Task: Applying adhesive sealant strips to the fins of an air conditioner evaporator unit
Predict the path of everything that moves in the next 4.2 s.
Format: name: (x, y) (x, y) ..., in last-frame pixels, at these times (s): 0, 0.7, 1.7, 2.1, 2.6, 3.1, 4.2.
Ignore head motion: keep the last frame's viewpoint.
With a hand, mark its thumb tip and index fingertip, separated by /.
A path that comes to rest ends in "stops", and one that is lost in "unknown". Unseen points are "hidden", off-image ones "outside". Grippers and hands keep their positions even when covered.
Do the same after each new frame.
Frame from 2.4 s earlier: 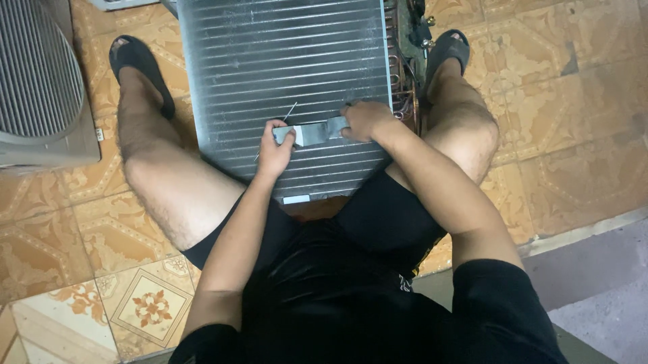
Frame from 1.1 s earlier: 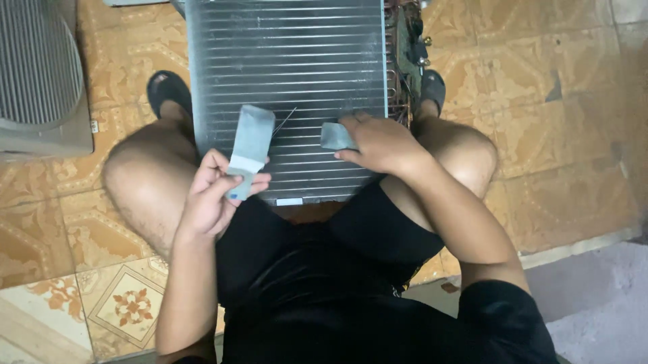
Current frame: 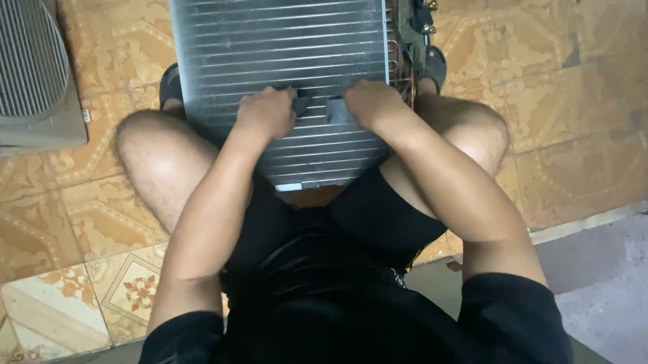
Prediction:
bent gray metal plate with blue mark: (300, 104) (309, 112) stops
flat gray metal plate: (339, 110) (328, 111) stops
left hand: (287, 117)/(291, 101) (300, 120)/(296, 111) (300, 119)/(295, 114) (299, 119)/(295, 118) (298, 120)/(295, 117) (294, 120)/(295, 120) (296, 115)/(299, 106)
right hand: (360, 108)/(360, 113) (346, 105)/(349, 109) (346, 107)/(347, 104) (346, 107)/(350, 108) (340, 104)/(343, 108) (341, 108)/(343, 109) (340, 101)/(341, 103)

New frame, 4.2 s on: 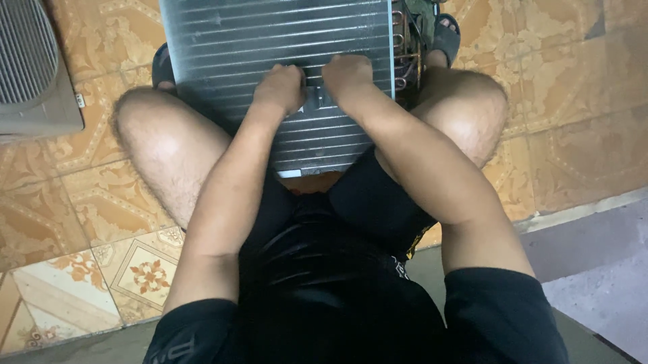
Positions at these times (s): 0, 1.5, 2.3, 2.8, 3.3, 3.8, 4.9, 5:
left hand: (296, 98)/(298, 88) (301, 86)/(309, 70) (295, 105)/(306, 84) (293, 107)/(310, 79) (295, 107)/(308, 78) (293, 109)/(307, 79) (295, 102)/(309, 78) (293, 104)/(310, 78)

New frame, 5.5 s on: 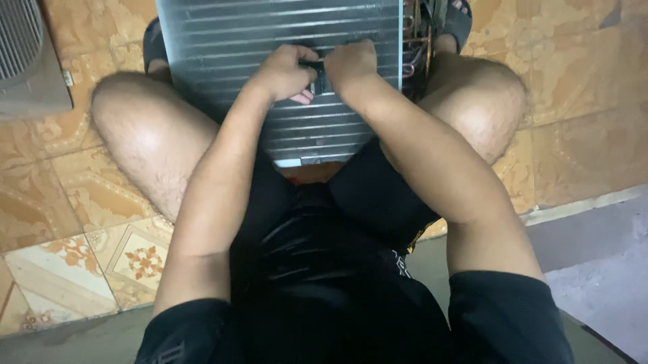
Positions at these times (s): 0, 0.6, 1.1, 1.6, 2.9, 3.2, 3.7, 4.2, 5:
bent gray metal plate with blue mark: (315, 81) (313, 82) (312, 75) (308, 64) (312, 82) stops
flat gray metal plate: (327, 81) (327, 81) (329, 75) (332, 59) (329, 79) stops
left hand: (307, 80)/(314, 60) (308, 74)/(314, 70) (303, 70)/(308, 59) (297, 63)/(308, 53) (300, 78)/(309, 69) stops
right hand: (343, 73)/(348, 77) (347, 82)/(350, 82) (350, 77)/(352, 72) (333, 80)/(359, 47) (340, 91)/(353, 71) stops

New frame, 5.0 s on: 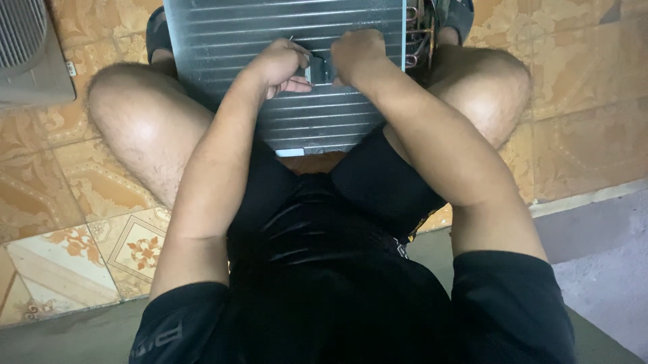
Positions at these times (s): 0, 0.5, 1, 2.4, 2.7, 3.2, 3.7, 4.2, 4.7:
right hand: (342, 83)/(358, 60) (343, 84)/(356, 60) (340, 84)/(354, 60) (357, 83)/(351, 62) (350, 84)/(349, 67) (369, 75)/(359, 45) (367, 80)/(355, 49) (363, 83)/(346, 49) (360, 84)/(347, 52)

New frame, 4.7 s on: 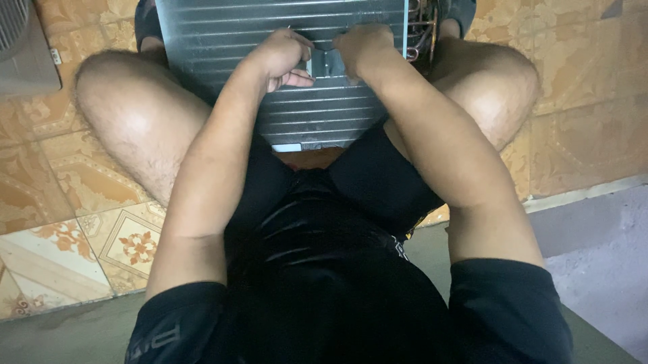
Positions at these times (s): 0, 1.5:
right hand: (360, 80)/(347, 46) (354, 78)/(357, 56)

